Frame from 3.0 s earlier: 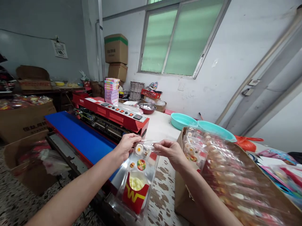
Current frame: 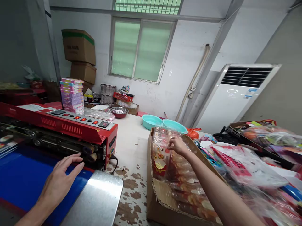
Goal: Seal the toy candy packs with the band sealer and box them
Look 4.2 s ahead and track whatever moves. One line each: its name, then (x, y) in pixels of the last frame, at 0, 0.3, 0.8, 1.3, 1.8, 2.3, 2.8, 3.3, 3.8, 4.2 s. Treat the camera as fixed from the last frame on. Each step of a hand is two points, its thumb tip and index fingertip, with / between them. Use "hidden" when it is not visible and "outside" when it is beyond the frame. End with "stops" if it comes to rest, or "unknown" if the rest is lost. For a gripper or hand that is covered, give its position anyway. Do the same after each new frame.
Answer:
toy candy pack in clear bag: (161, 155) (162, 146) (99, 214) (81, 225) outside (73, 224) (76, 218) (80, 216) (71, 212) (72, 193)
left hand: (83, 163)/(81, 160) (95, 162)/(95, 160) (112, 158)/(117, 162) (102, 173)/(104, 171) (97, 174)/(100, 173) (93, 172)/(95, 164) (97, 173)/(96, 163) (91, 170)/(95, 166) (96, 158)/(93, 162) (86, 161)/(83, 161)
right hand: (169, 147)/(170, 147) (173, 128)/(175, 129) (135, 152)/(136, 153) (120, 161)/(122, 164) (113, 162)/(116, 166) (107, 163)/(110, 167) (107, 164)/(111, 169) (107, 164)/(112, 168) (103, 164)/(109, 162) (104, 157)/(110, 154)

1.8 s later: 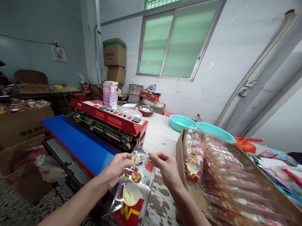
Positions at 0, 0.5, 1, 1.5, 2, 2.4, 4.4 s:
toy candy pack in clear bag: (133, 191) (129, 188) (128, 187) (130, 188) (122, 184) (120, 171) hidden
left hand: (137, 160)/(138, 161) (134, 158)/(133, 152) (136, 160)/(133, 152) (131, 156)/(132, 154) (132, 148)/(130, 151) (125, 149)/(121, 148) unknown
right hand: (151, 154)/(152, 158) (145, 153)/(147, 158) (145, 154)/(147, 160) (144, 154)/(147, 159) (139, 154)/(143, 153) (138, 148)/(142, 148) (205, 155)/(203, 151)

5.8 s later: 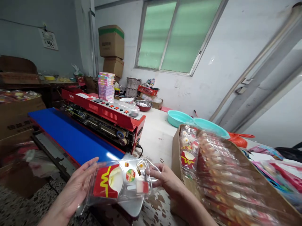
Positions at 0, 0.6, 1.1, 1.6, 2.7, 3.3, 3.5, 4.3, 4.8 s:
toy candy pack in clear bag: (120, 180) (126, 179) (130, 177) (128, 173) (132, 174) (132, 174) (133, 175) (122, 198) (124, 202)
left hand: (100, 166)/(99, 159) (90, 169)/(87, 169) (70, 170)/(67, 170) (124, 191)/(126, 168) (126, 188)/(130, 166) (126, 183)/(133, 174) (128, 173)/(132, 175) (145, 165)/(143, 164) (141, 160)/(139, 161)
right hand: (146, 170)/(148, 175) (150, 169)/(150, 173) (151, 168)/(151, 171) (139, 163)/(140, 162) (151, 168)/(152, 159) (149, 174)/(151, 164) (150, 174)/(152, 162) (138, 185)/(139, 167) (146, 168)/(148, 171)

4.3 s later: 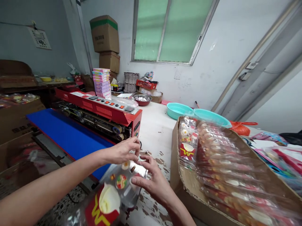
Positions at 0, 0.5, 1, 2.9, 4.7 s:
toy candy pack in clear bag: (115, 191) (117, 194) (117, 187) (118, 173) hidden
left hand: (139, 158)/(137, 158) (135, 153)/(132, 154) (127, 148)/(125, 150) (125, 135)/(124, 139) (111, 147)/(110, 145)
right hand: (132, 178)/(133, 160) (139, 161)/(143, 164) (136, 153)/(141, 155) (136, 141)/(142, 142) (181, 141)/(205, 138)

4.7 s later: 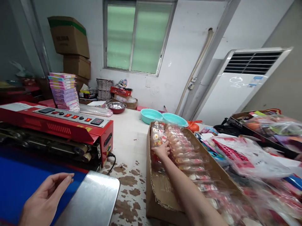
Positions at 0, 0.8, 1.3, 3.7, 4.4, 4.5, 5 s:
toy candy pack in clear bag: (159, 143) (103, 197) outside hidden hidden hidden hidden
toy candy pack in clear bag: hidden (152, 145) (152, 145) (154, 135) outside outside outside
left hand: (67, 178)/(66, 175) (96, 200)/(105, 174) (82, 177)/(91, 175) (83, 165)/(80, 156) outside/(88, 191) (73, 220)/(88, 190) (84, 171)/(82, 172)
right hand: (152, 147)/(170, 141) (113, 165)/(135, 130) (98, 171)/(104, 171) (149, 140)/(165, 124) (99, 175)/(107, 169) (100, 173)/(107, 174) (93, 177)/(102, 174)

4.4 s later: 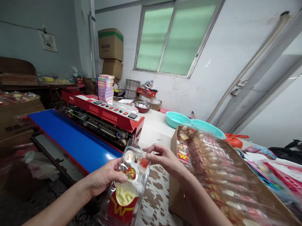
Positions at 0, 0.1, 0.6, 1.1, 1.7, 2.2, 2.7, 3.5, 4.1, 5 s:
toy candy pack in clear bag: (127, 187) (126, 188) (119, 189) (116, 178) (97, 157) (80, 127) hidden hidden hidden hidden
toy candy pack in clear bag: (183, 153) (183, 153) (183, 153) (183, 153) (183, 153) (184, 149) (193, 133) (136, 176) (129, 183) (106, 165)
left hand: (129, 180)/(135, 164) (129, 177)/(134, 163) (129, 149)/(126, 150) (127, 145)/(124, 146) (105, 137)/(103, 136) unknown
right hand: (148, 154)/(149, 152) (147, 153)/(148, 156) (138, 155)/(141, 156) (137, 150)/(141, 148) (145, 137)/(147, 137) (177, 156)/(189, 153) (187, 143)/(203, 133) (152, 143)/(151, 140) (141, 147)/(143, 149) (133, 137)/(136, 140)

